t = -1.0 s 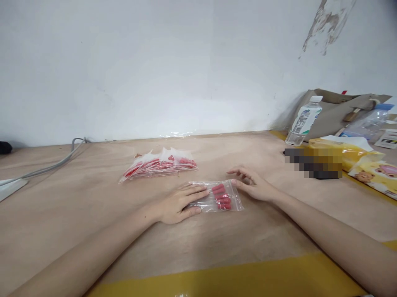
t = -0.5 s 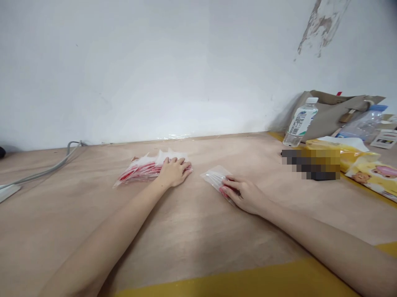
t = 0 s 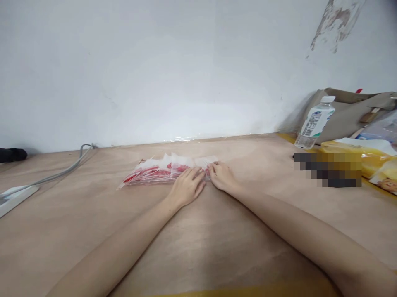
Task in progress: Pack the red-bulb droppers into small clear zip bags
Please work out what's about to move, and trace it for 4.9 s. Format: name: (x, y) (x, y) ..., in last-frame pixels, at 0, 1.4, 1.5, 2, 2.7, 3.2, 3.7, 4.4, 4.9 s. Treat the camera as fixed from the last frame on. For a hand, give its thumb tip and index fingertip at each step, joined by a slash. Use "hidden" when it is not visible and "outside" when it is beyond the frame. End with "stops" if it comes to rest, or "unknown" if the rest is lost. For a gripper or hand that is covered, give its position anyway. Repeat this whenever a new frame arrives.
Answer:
clear zip bag of red-bulb droppers: (207, 167) (210, 166) (209, 165) (209, 166) (216, 166) (219, 166) (239, 162) (252, 162) (252, 162)
clear zip bag of red-bulb droppers: hidden hidden hidden hidden (181, 163) (181, 163) (184, 163) (208, 167) (208, 168)
left hand: (204, 181)/(205, 173) (216, 174)/(218, 174) (218, 174)/(219, 175) (218, 173)/(217, 175) (208, 171)/(205, 175) (204, 175)/(204, 170) (189, 175)/(193, 171) (206, 180)/(204, 171) (208, 180)/(209, 170)
right hand: (209, 165)/(209, 171) (223, 174)/(224, 177) (223, 174)/(223, 177) (222, 173)/(222, 175) (233, 172)/(233, 173) (232, 175)/(235, 171) (232, 178)/(228, 167) (221, 175)/(218, 173) (224, 174)/(220, 176)

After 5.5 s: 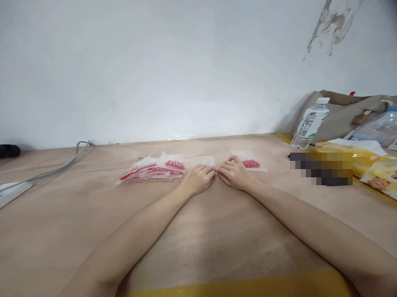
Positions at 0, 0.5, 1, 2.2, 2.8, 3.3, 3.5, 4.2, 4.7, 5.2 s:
clear zip bag of red-bulb droppers: (204, 166) (203, 166) (205, 164) (206, 164) (208, 165) (214, 160) (227, 154) (244, 159) stops
clear zip bag of red-bulb droppers: (174, 162) (174, 162) (174, 162) (174, 162) (174, 162) (174, 162) (175, 163) (201, 166) (206, 167) (205, 168)
left hand: (214, 175)/(214, 174) (214, 173)/(212, 174) (211, 171)/(211, 172) (202, 171)/(202, 173) (197, 171)/(197, 175) (188, 175)/(190, 164) (185, 173)/(188, 170) (210, 180)/(209, 168) (207, 181)/(212, 170) (215, 176)/(217, 175)
right hand: (219, 172)/(219, 174) (217, 171)/(218, 174) (221, 169)/(221, 172) (222, 168)/(220, 170) (223, 169)/(224, 171) (225, 164)/(223, 165) (238, 159)/(238, 158) (232, 181)/(232, 174) (221, 174)/(217, 175) (219, 174)/(220, 175)

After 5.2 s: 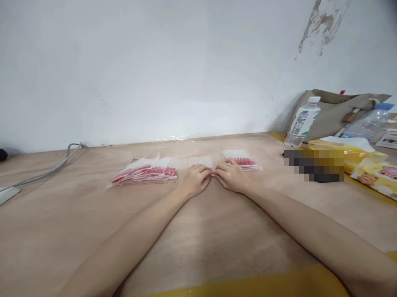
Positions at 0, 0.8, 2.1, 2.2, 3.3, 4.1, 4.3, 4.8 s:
clear zip bag of red-bulb droppers: (200, 168) (202, 167) (204, 168) (204, 168) (229, 162) (239, 159) stops
clear zip bag of red-bulb droppers: (167, 167) (167, 167) (167, 167) (167, 167) (187, 169) (197, 170) stops
left hand: (210, 176)/(213, 175) (207, 174)/(206, 176) (197, 176)/(192, 179) (199, 178)/(194, 179) (193, 176)/(199, 173) (196, 186)/(200, 178) (196, 185)/(199, 176) (207, 180)/(210, 180)
right hand: (214, 173)/(216, 175) (216, 172)/(217, 175) (218, 176)/(216, 173) (216, 177)/(212, 171) (239, 170)/(237, 170) (214, 176)/(215, 178) stops

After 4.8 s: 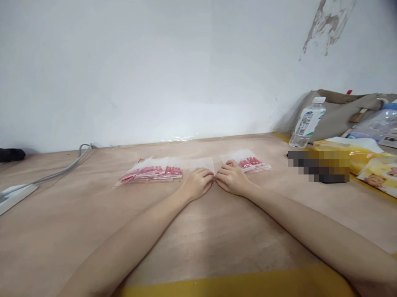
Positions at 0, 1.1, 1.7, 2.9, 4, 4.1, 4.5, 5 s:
clear zip bag of red-bulb droppers: (202, 169) (202, 170) (202, 171) (243, 159) stops
clear zip bag of red-bulb droppers: (174, 167) (174, 167) (174, 167) (200, 168) (203, 168) stops
left hand: (211, 180)/(214, 180) (197, 180)/(197, 183) (199, 185)/(197, 179) (211, 177)/(213, 174) (210, 180)/(213, 176) (212, 178)/(215, 176) (214, 177)/(216, 179) (205, 177)/(204, 180)
right hand: (216, 177)/(217, 179) (218, 176)/(219, 179) (218, 177)/(214, 176) (259, 165)/(256, 164) (217, 175)/(219, 177) stops

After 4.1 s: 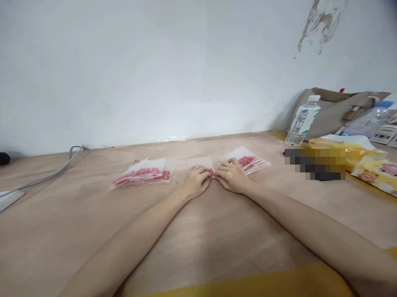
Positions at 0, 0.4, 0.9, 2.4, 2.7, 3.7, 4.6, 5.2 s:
clear zip bag of red-bulb droppers: (201, 168) (201, 168) (202, 169) (229, 157) (237, 162) (244, 158) stops
clear zip bag of red-bulb droppers: hidden hidden hidden (154, 168) (199, 171) stops
left hand: (211, 178)/(214, 176) (212, 177)/(215, 179) (203, 178)/(203, 181) (162, 172)/(172, 167) (205, 183)/(208, 172) (205, 182)/(207, 173) (201, 177)/(201, 180) (191, 182)/(190, 179)
right hand: (215, 175)/(217, 177) (216, 176)/(217, 177) (217, 176)/(219, 178) (239, 162)/(230, 160) (246, 166)/(239, 161) (215, 175)/(217, 177) (216, 175)/(218, 177) (215, 179)/(212, 174)

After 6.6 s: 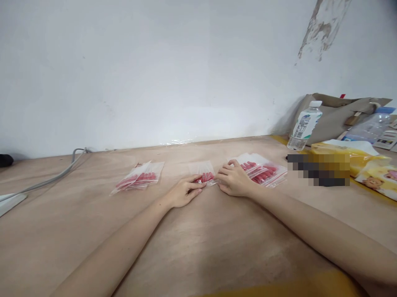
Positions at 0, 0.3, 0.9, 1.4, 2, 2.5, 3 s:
left hand: (201, 190)/(207, 185) (202, 189)/(204, 178) (207, 186)/(208, 176) (216, 178)/(217, 180) (205, 181)/(204, 185) (195, 183)/(193, 187) (170, 187)/(173, 178)
right hand: (220, 183)/(218, 181) (227, 182)/(219, 179) (220, 178)/(220, 180) (220, 177)/(221, 179) (220, 178)/(221, 181) (219, 182)/(217, 181) (209, 177)/(202, 177)

